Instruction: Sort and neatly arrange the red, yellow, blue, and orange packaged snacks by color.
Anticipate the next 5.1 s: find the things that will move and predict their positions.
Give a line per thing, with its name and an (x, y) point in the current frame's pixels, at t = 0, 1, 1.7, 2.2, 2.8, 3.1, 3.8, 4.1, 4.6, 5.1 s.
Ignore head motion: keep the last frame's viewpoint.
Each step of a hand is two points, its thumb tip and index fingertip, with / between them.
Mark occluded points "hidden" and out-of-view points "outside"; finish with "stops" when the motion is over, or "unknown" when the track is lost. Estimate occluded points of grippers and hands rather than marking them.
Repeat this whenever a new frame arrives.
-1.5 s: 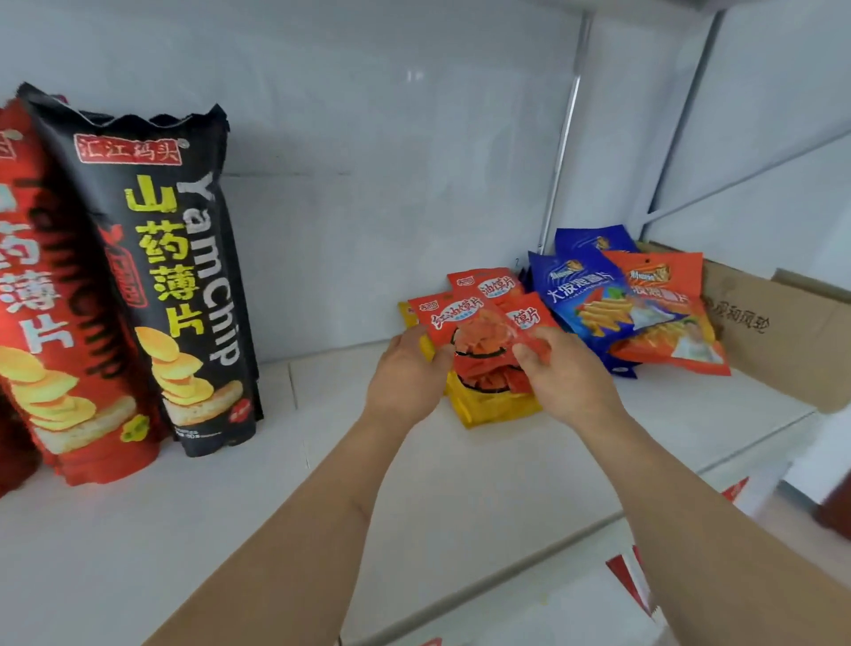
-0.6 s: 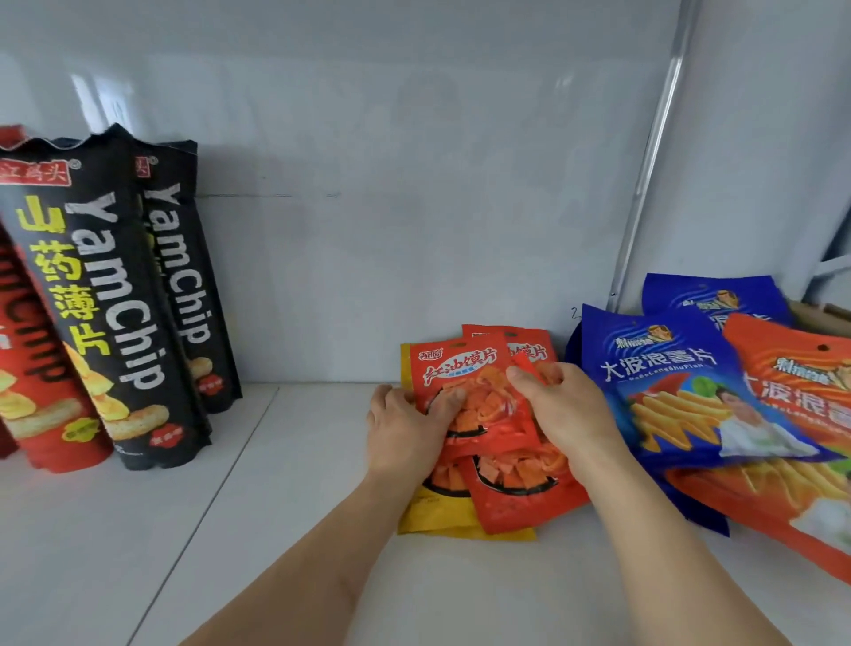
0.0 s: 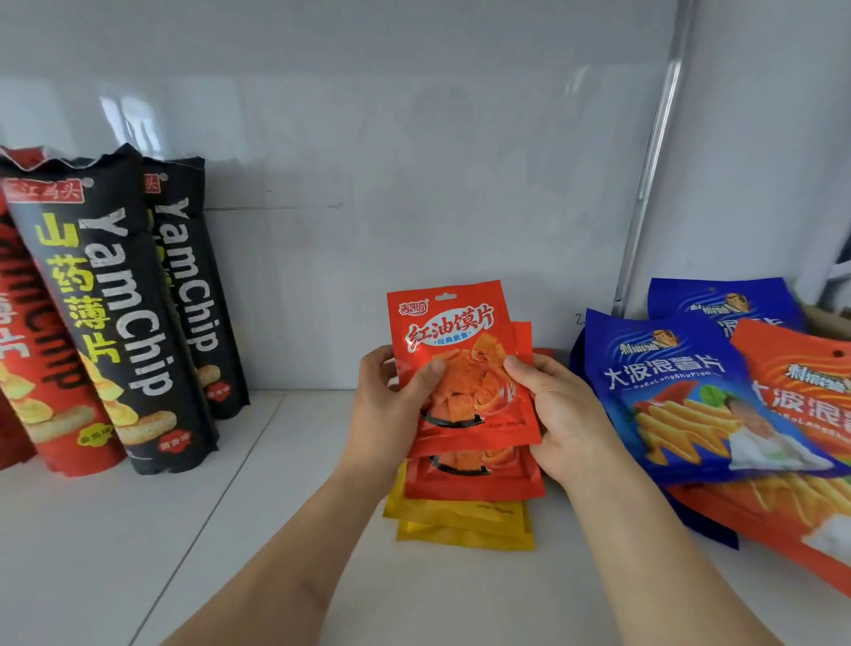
small red snack packet: (461, 369) (399, 360) (371, 326) (365, 323) (343, 322) (350, 310) (350, 295) (331, 297) (309, 341) (315, 361)
small red snack packet: (475, 466) (473, 418) (388, 411) (387, 408) (375, 404) (358, 399) (348, 325) (324, 324) (297, 364) (307, 377)
small red snack packet: hidden hidden (508, 395) (507, 396) (509, 362) (427, 401) (367, 419) (332, 419) (288, 451) (291, 457)
left hand: (443, 356)/(412, 352) (373, 360)/(387, 365) (350, 373)/(358, 371) (346, 367)/(355, 368) (325, 362)/(335, 362) (336, 356)/(348, 356) (321, 346)/(335, 350) (288, 349)/(303, 356) (262, 395)/(251, 399) (262, 392)/(252, 372)
right hand: (499, 356)/(498, 356) (505, 351)/(502, 351) (508, 384)/(534, 363) (491, 388)/(555, 373) (511, 339)/(554, 310) (423, 376)/(453, 330) (376, 371)/(421, 330) (350, 364)/(377, 364) (302, 410)/(312, 407) (309, 395)/(343, 392)

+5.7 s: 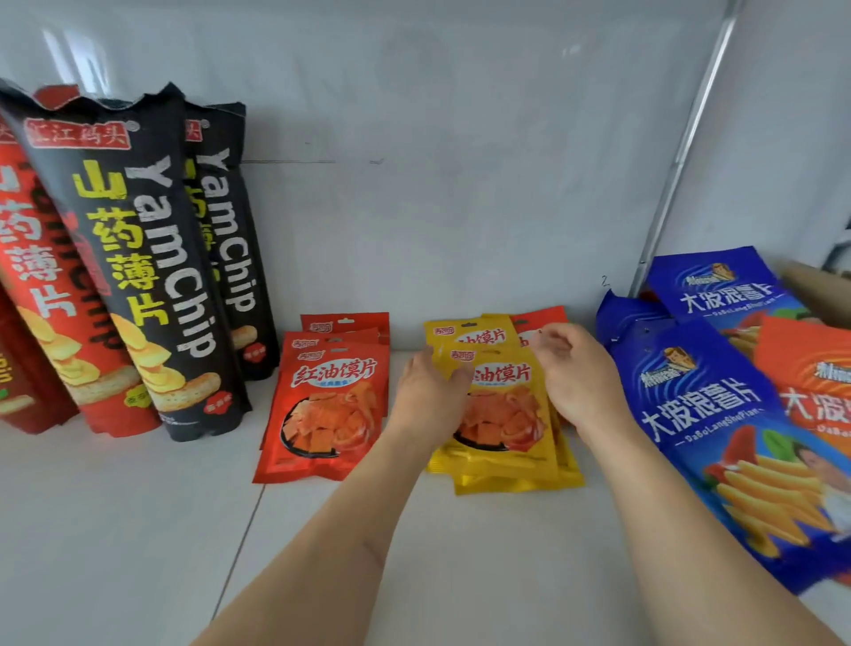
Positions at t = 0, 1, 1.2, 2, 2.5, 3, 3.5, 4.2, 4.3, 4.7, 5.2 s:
small red snack packet: (540, 326) (540, 326) (540, 326) (540, 326) (540, 326) (540, 326) (545, 365) (531, 378) (533, 379) (553, 362) (570, 351)
small yellow snack packet: (497, 413) (532, 431) (535, 443) (539, 469) (526, 451) (519, 444) (490, 432) (472, 427) (472, 428) (478, 429) (467, 404)
small yellow snack packet: (471, 337) (471, 337) (471, 337) (474, 349) (470, 342) (474, 328) (453, 319) (440, 322) (442, 322) (455, 312) (453, 314)
small yellow snack packet: hidden hidden hidden (507, 317) (507, 317) hidden hidden (523, 317) (524, 317) (555, 283) (571, 266)
left hand: (468, 360)/(439, 347) (477, 386)/(461, 372) (491, 379)/(454, 365) (435, 388)/(444, 377) (447, 355)/(462, 367) (465, 352)/(467, 359) (438, 360)/(446, 355) (419, 361)/(432, 359) (419, 362)/(433, 358) (429, 356)/(443, 353) (425, 343)/(422, 340)
right hand: (534, 331)/(540, 327) (524, 363)/(535, 386) (520, 382)/(539, 410) (531, 411)/(536, 404) (525, 410)/(532, 380) (514, 395)/(525, 368) (535, 348)/(549, 343) (515, 352)/(558, 354) (517, 352)/(557, 356) (555, 328)/(572, 322) (583, 312)/(600, 299)

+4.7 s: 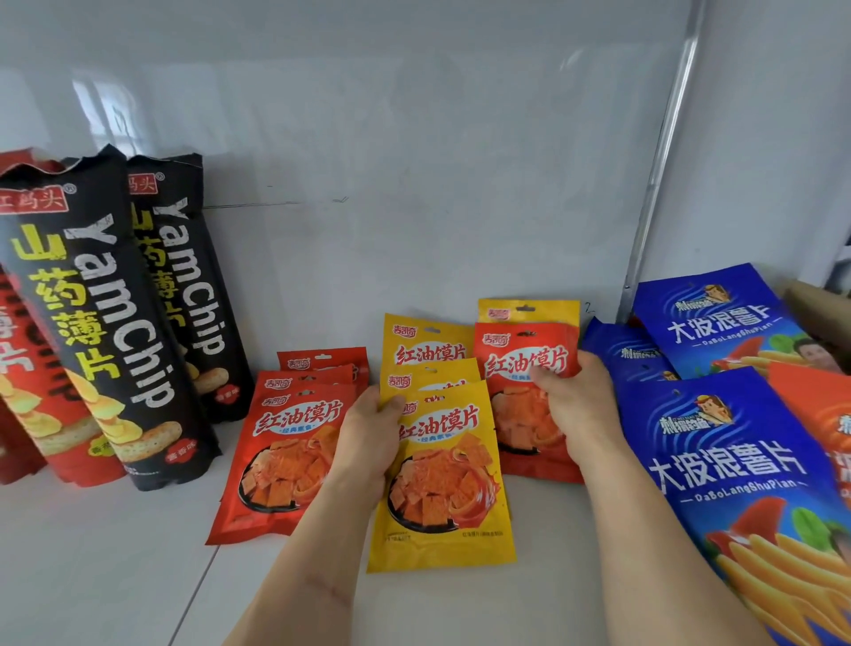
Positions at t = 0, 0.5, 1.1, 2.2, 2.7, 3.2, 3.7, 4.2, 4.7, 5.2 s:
small red snack packet: (529, 398) (544, 387) (572, 348) (472, 382) (373, 410) (287, 509) (294, 513) (294, 497) (277, 507) (250, 521)
small yellow snack packet: (440, 477) (434, 446) (448, 460) (378, 391) stops
small yellow snack packet: (529, 314) (542, 297) (606, 258) (549, 364) (495, 372) (467, 457) (422, 505) (413, 479) (394, 479) (397, 493)
left hand: (399, 394)/(414, 391) (398, 380)/(397, 376) (468, 355)/(463, 350) (447, 375)/(444, 366) (328, 411)/(339, 407) (218, 518)/(235, 513) (221, 500)/(218, 482) (208, 499)/(211, 468) (183, 507)/(177, 479) (377, 550)/(376, 545)
right hand: (532, 361)/(550, 354) (557, 345)/(577, 330) (594, 316)/(631, 305) (546, 360)/(539, 357) (526, 348)/(525, 367) (497, 417)/(503, 436) (466, 463)/(497, 472) (457, 446)/(481, 456) (447, 445)/(469, 456) (535, 538)/(547, 534)

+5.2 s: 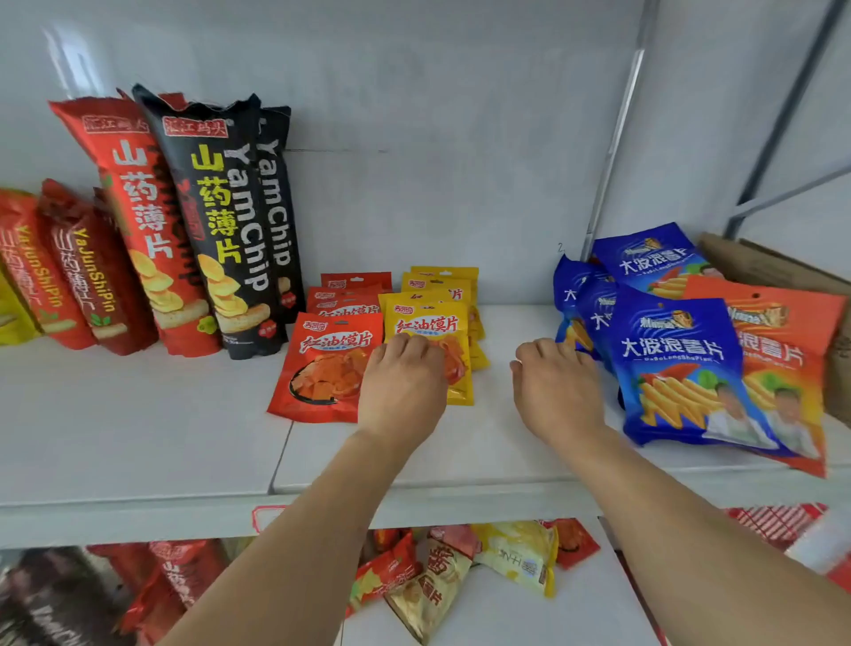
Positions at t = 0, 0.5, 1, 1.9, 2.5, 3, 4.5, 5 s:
blue potato chip bag: (681, 373) (665, 372) (642, 373) (559, 345) (514, 346) (489, 326) (486, 311) (490, 269)
blue potato chip bag: (602, 313) (602, 313) (602, 313) (602, 313) (602, 313) (616, 348) (581, 348) (561, 342)
orange potato chip bag: (774, 366) (774, 366) (774, 366) (767, 358) (748, 372) stops
left hand: (426, 375)/(426, 372) (604, 351)/(591, 351) (639, 341)/(619, 350) (560, 309)/(546, 320) (514, 309)/(507, 321) (480, 287)/(478, 303) (490, 282)/(500, 299) (525, 278)/(509, 298)
right hand: (524, 374)/(532, 372) (705, 344)/(721, 333) (717, 347)/(728, 342) (711, 318)/(708, 326) (639, 310)/(640, 313) (602, 322)/(617, 309) (573, 300)/(582, 310) (549, 297)/(559, 313)

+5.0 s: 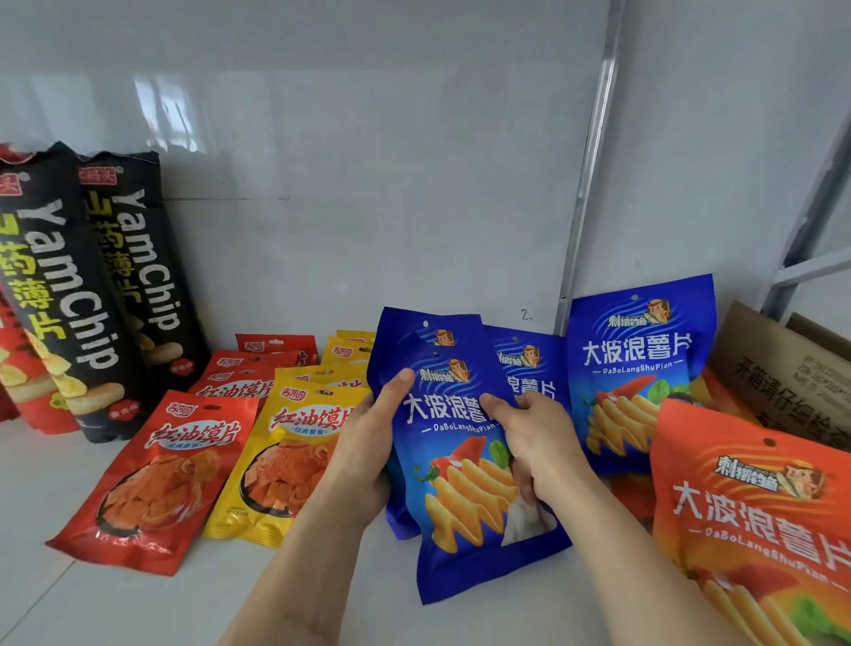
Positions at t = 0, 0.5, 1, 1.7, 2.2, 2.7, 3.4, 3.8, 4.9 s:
blue potato chip bag: (412, 344) (387, 328) (384, 323) (373, 319) (410, 314) (410, 313) (429, 304) (421, 303) (428, 280)
blue potato chip bag: (472, 466) (441, 447) (423, 447) (405, 443) (391, 452) (391, 456) (400, 445) (399, 447) (449, 303)
blue potato chip bag: (527, 369) (523, 396) (524, 409) (583, 347) (477, 442) (469, 457) (479, 449) (475, 446) (429, 442)
blue potato chip bag: (636, 373) (636, 373) (636, 373) (636, 373) (636, 373) (636, 373) (645, 381) (640, 382) (518, 440)
left hand: (419, 373)/(419, 390) (377, 380)/(380, 392) (364, 371)/(366, 386) (343, 363)/(350, 384) (379, 364)/(396, 373) (397, 349)/(410, 367) (424, 369)/(418, 370) (421, 368)/(416, 372) (415, 330)/(432, 345)
right hand: (482, 388)/(498, 409) (530, 379)/(552, 385) (524, 400)/(566, 376) (622, 347)/(618, 360) (505, 394)/(513, 403) (485, 401)/(504, 413) (630, 334)/(643, 328) (658, 351)/(680, 359) (517, 383)/(529, 396)

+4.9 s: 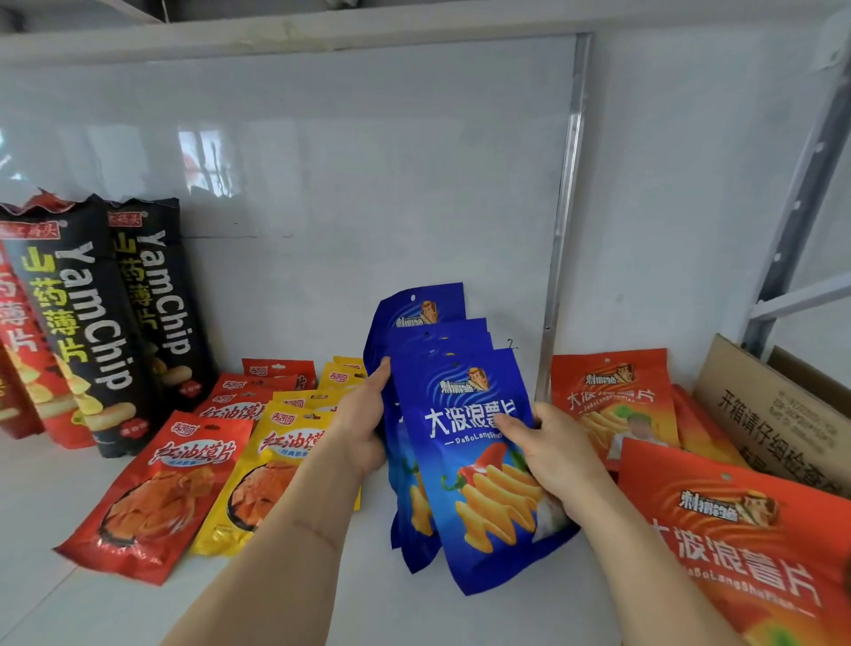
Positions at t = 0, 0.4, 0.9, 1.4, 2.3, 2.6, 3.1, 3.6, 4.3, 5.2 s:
blue potato chip bag: (419, 310) (428, 310) (400, 338) stops
blue potato chip bag: (433, 333) (441, 333) (422, 361) (432, 370) (433, 357) (434, 360) (411, 359) stops
blue potato chip bag: (414, 466) (411, 471) (439, 374) (447, 385) (442, 372) (450, 380) (406, 386) stops
blue potato chip bag: (487, 466) (480, 468) (430, 474) (428, 477) (438, 485) (441, 530) (400, 486) stops
orange potato chip bag: (738, 553) (738, 553) (738, 553) (738, 553) (738, 553) (738, 553) outside outside (697, 603) (705, 587)
left hand: (398, 358)/(416, 372) (413, 369)/(414, 379) (398, 388)/(394, 404) (417, 391)/(367, 358) (406, 407)/(379, 377) (423, 422)/(404, 388) (550, 455)/(524, 420) (593, 400)/(577, 426) (598, 406)/(577, 422) (571, 388)/(571, 397)
right hand: (492, 410)/(506, 424) (484, 412)/(495, 421) (437, 444)/(473, 438) (434, 456)/(480, 446) (446, 443)/(499, 428) (517, 429)/(539, 426) (737, 518)/(750, 512) (743, 559)/(810, 523) (750, 500)/(743, 507) (746, 482)/(751, 502)

